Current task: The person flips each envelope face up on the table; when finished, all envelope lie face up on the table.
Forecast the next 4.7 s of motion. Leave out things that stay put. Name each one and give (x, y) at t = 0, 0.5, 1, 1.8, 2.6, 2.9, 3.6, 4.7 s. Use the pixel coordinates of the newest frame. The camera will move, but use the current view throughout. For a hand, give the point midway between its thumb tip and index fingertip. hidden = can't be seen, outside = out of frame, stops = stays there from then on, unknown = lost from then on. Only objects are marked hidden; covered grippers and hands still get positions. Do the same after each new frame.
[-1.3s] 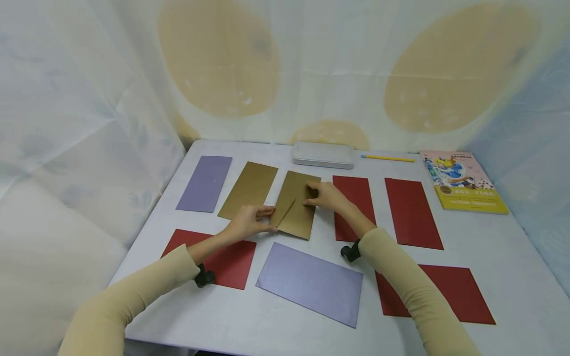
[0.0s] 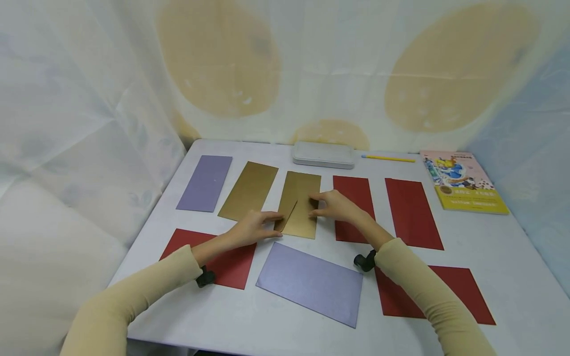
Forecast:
left hand: (284, 226) (286, 226) (268, 221) (231, 212) (237, 211) (238, 213) stops
right hand: (311, 206) (312, 206) (310, 202) (279, 191) (263, 200) (265, 199) (271, 184) (275, 176)

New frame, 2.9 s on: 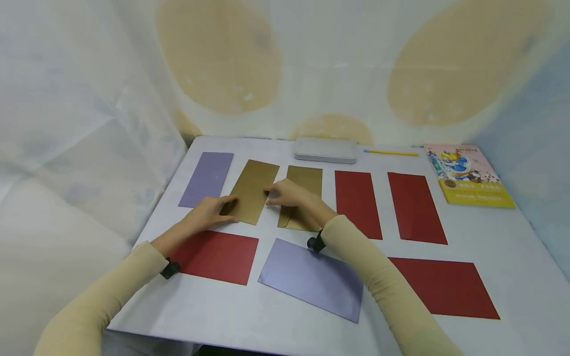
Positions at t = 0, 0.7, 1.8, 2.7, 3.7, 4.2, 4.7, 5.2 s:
left hand: (239, 210) (238, 212) (238, 213) (234, 216) (241, 211) (240, 206) (237, 204) (227, 198)
right hand: (266, 196) (272, 181) (276, 172) (272, 161) (273, 156) (270, 153) (269, 151) (268, 165)

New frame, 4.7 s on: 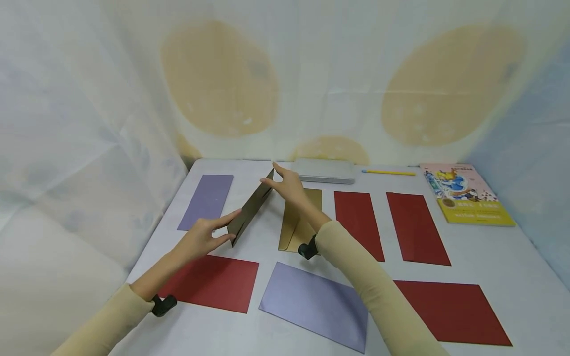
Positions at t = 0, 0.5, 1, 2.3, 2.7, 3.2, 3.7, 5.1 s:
left hand: (237, 226) (227, 219) (228, 220) (234, 230) (237, 234) (240, 239) (231, 238) (199, 224)
right hand: (268, 171) (268, 185) (262, 209) (266, 223) (265, 224) (265, 231) (265, 230) (221, 225)

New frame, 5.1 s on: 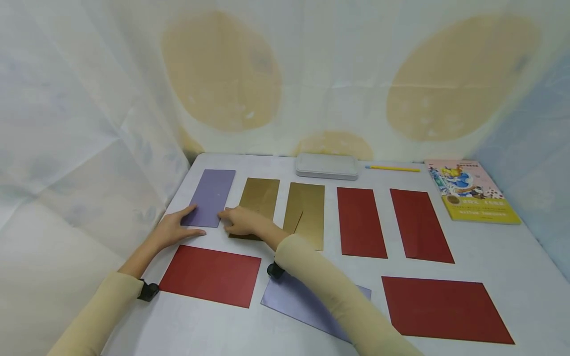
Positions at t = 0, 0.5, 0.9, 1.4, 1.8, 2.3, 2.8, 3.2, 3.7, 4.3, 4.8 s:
right hand: (223, 220) (225, 224) (227, 211) (234, 201) (232, 201) (235, 198) (230, 196) (226, 198) (225, 194) (211, 192) (210, 192)

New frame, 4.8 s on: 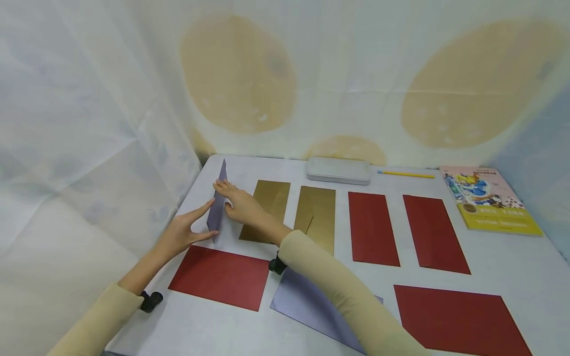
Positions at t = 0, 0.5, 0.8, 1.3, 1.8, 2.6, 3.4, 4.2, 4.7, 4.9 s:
left hand: (215, 219) (209, 219) (202, 217) (198, 214) (198, 218) (203, 224) (210, 228) (213, 228) (241, 226) (256, 232)
right hand: (221, 194) (224, 197) (229, 206) (228, 220) (229, 225) (229, 226) (234, 228) (236, 226) (261, 222) (279, 226)

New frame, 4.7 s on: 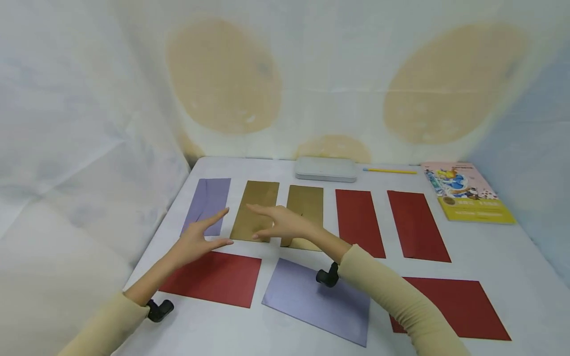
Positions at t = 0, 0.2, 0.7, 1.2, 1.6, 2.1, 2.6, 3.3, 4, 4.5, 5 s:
left hand: (231, 225) (246, 230) (287, 246) (303, 256) (314, 262) (325, 282) (321, 307) (273, 298) (217, 285) (209, 280) (209, 281)
right hand: (251, 220) (268, 223) (329, 235) (379, 246) (385, 249) (382, 264) (360, 288) (299, 294) (250, 296) (241, 288) (244, 291)

